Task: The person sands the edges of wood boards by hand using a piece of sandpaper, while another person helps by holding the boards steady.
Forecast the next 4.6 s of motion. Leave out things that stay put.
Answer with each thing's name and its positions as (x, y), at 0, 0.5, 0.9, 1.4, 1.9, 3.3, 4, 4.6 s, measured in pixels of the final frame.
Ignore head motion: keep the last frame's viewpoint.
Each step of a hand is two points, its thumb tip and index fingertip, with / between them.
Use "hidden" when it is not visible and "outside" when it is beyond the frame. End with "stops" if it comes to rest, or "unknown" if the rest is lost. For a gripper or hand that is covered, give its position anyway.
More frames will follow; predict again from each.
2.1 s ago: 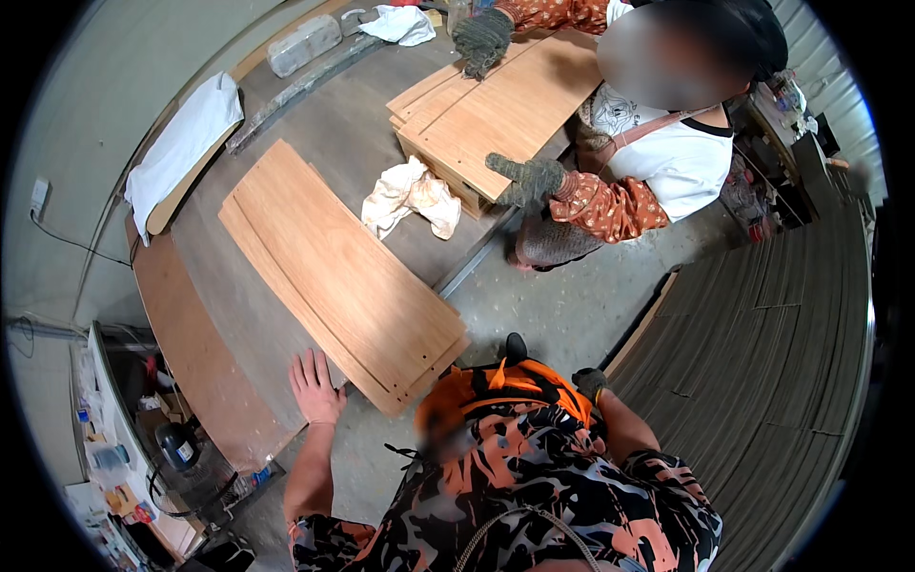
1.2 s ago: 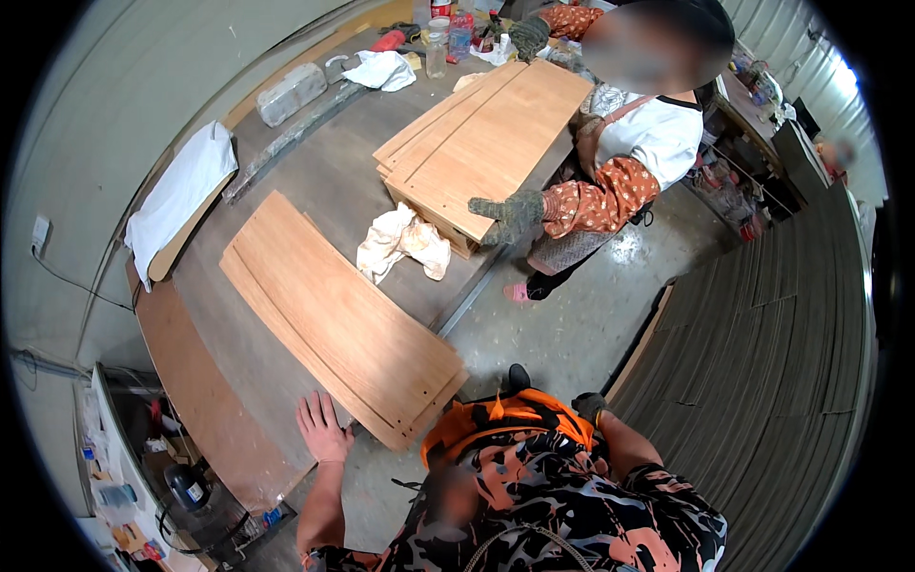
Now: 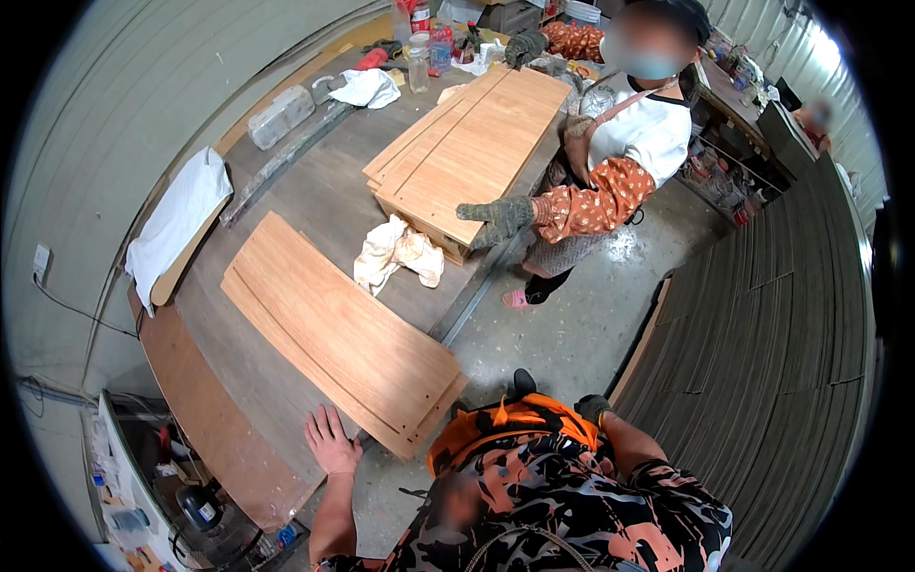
left hand: (354, 442)/(330, 408) (355, 441)/(331, 407) (354, 441)/(328, 408) (361, 436)/(334, 404) (400, 482)/(357, 473) (590, 281)/(564, 278) (628, 171)/(608, 174) (599, 105)/(586, 111)
right hand: (574, 417)/(576, 411) (576, 414)/(577, 410) (578, 415)/(581, 413) (588, 414)/(592, 415) (617, 384)/(615, 386) (675, 248)/(676, 254) (672, 156)/(674, 160) (643, 102)/(638, 101)

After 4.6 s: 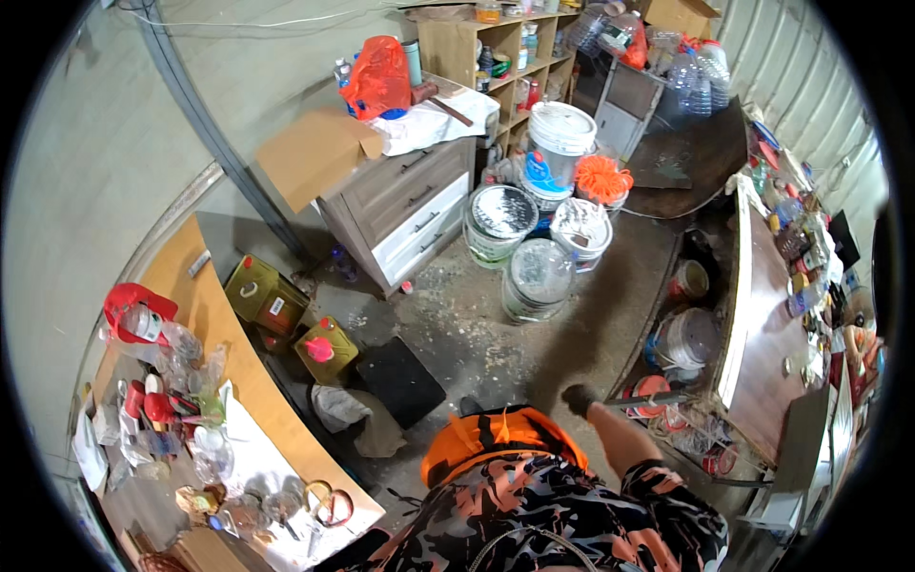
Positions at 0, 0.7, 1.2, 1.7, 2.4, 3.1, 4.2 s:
small metal scraper blade: hidden hidden (431, 107) (431, 107) (425, 122) (432, 138) (428, 141)
dark brown flat wood block: hidden hidden (448, 113) (433, 130) (381, 192) (429, 151) hidden
left hand: (440, 463)/(423, 455) (435, 358)/(423, 369) (434, 327)/(425, 341) (399, 241)/(383, 245) (412, 200)/(402, 203) (449, 169)/(434, 174) (418, 234)/(410, 243)
right hand: (571, 405)/(565, 399) (463, 124)/(474, 116) (445, 111)/(447, 113) (448, 159)/(452, 147) (430, 121)/(439, 122) (438, 145)/(436, 148) (422, 153)/(424, 156)

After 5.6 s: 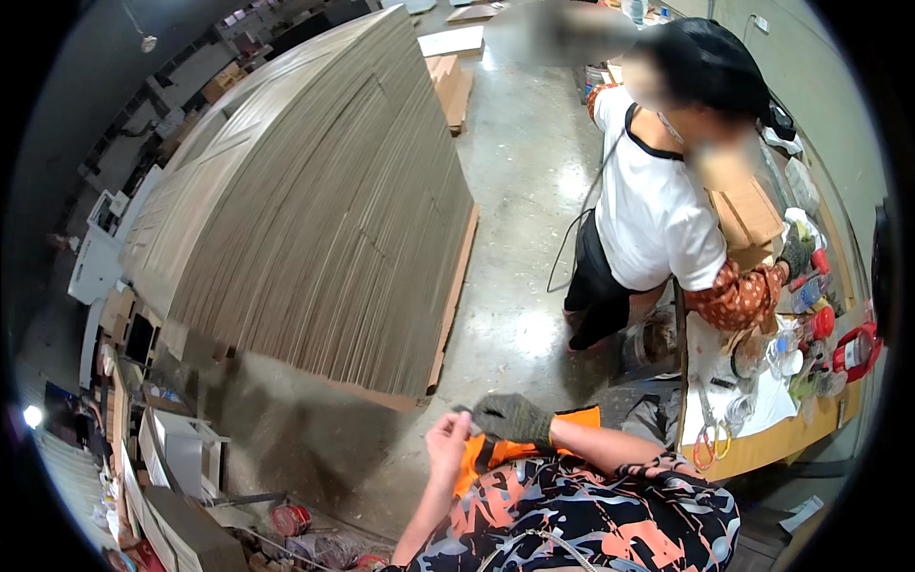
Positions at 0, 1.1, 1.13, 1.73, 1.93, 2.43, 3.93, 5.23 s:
small metal scraper blade: (475, 413) (464, 106) (467, 99) (540, 64) (552, 55) (559, 38) (592, 20) (588, 17)
left hand: (464, 418)/(467, 427) (455, 151)/(454, 153) (457, 143)/(457, 146) (514, 84)/(514, 87) (524, 65)/(525, 68) (535, 49)/(535, 51) (591, 23)/(597, 21) (598, 26)/(605, 26)
right hand: (480, 423)/(480, 421) (464, 122)/(464, 133) (467, 116)/(467, 126) (543, 77)/(543, 81) (556, 67)/(556, 71) (562, 48)/(561, 50) (589, 30)/(593, 34) (584, 28)/(586, 32)

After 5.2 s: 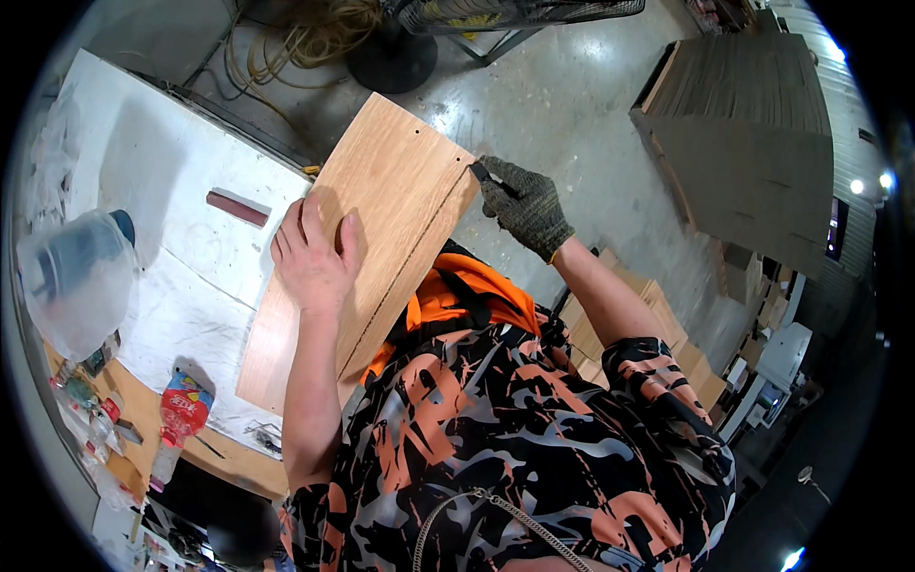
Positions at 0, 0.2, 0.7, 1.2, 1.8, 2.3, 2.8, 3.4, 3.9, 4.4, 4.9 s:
stack of light wood grooved boards: (363, 246) (364, 245) (363, 244) (366, 244) (369, 243) (369, 246) (367, 248) (365, 248) (364, 250) (363, 252) (362, 271)
small metal scraper blade: (483, 173) (483, 173) (480, 176) (476, 180) (466, 198) (455, 212) (461, 215) (469, 189) (459, 204) (443, 229) (432, 269)
right hand: (482, 184)/(480, 168) (481, 184)/(479, 170) (476, 188)/(476, 177) (471, 192)/(472, 181) (460, 211)/(463, 190) (449, 228)/(455, 202) (457, 231)/(459, 211) (467, 204)/(469, 188) (456, 216)/(458, 195) (440, 239)/(444, 222) (433, 279)/(427, 262)

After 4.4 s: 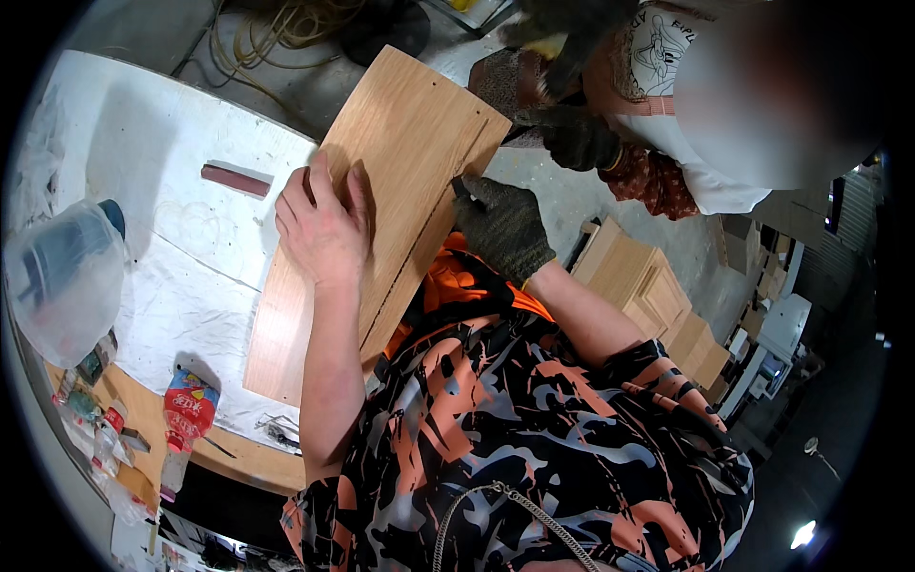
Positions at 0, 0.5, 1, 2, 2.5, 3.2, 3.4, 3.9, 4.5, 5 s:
stack of light wood grooved boards: (376, 219) (376, 240) (327, 232) (362, 221) (364, 236) (358, 243) (364, 248) (366, 259) stops
small metal scraper blade: (462, 190) (452, 233) (470, 226) (503, 215) (477, 206) (469, 182) (467, 174) (467, 176) (463, 187) (447, 213)
left hand: (350, 175)/(320, 154) (352, 177)/(323, 155) (351, 200)/(339, 173) (458, 174)/(452, 146) (290, 281)/(260, 256) (303, 301)/(254, 280) (316, 267)/(272, 233) (362, 218)/(340, 173) (360, 211)/(334, 171) (360, 207)/(332, 169)
right hand: (460, 201)/(462, 184) (454, 244)/(447, 226) (477, 238)/(473, 224) (506, 232)/(504, 209) (482, 219)/(475, 196) (468, 192)/(468, 180) (464, 187)/(466, 174) (463, 184)/(468, 181) (459, 194)/(461, 195) (445, 219)/(446, 217)

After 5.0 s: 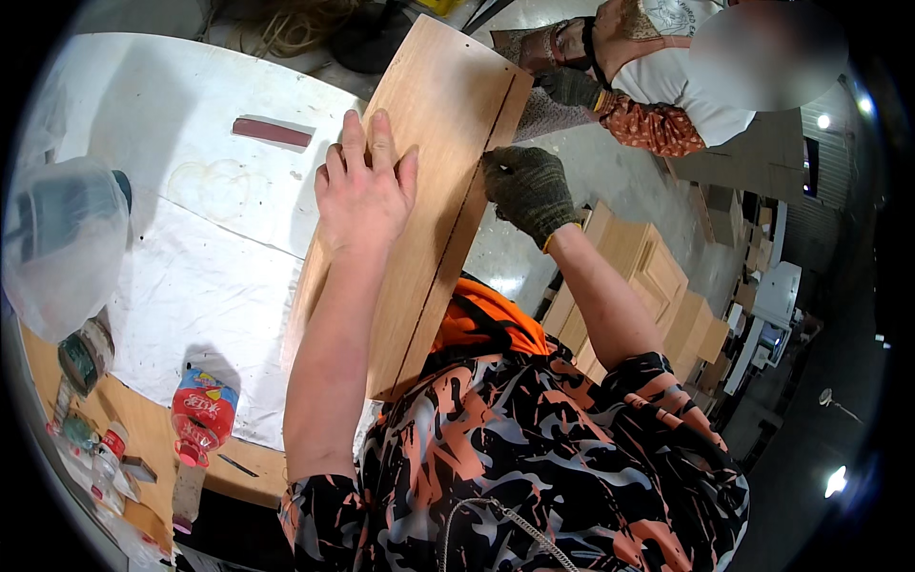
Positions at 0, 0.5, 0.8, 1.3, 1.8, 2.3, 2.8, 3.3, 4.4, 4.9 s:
stack of light wood grooved boards: (419, 212) (417, 214) (417, 213) (418, 211) (417, 212) (418, 212) (419, 213) (419, 211) (419, 190) (412, 199)
small metal scraper blade: (489, 160) (476, 197) (463, 234) (511, 131) (507, 134) (508, 141) (484, 190) (513, 146) (504, 148) (510, 137)
left hand: (408, 153)/(379, 116) (410, 150)/(377, 114) (409, 149)/(375, 113) (420, 158)/(375, 115) (437, 168)/(371, 112) (436, 169)/(371, 114) (436, 167)/(372, 113) (432, 166)/(371, 117) (295, 195)/(255, 149) (374, 315)/(365, 266)
right hand: (489, 163)/(486, 167) (474, 205)/(472, 205) (468, 234)/(467, 232) (516, 135)/(516, 152) (515, 143)/(514, 154) (510, 149)/(510, 148) (487, 200)/(485, 201) (516, 155)/(514, 146) (509, 166)/(502, 154) (511, 146)/(507, 142)

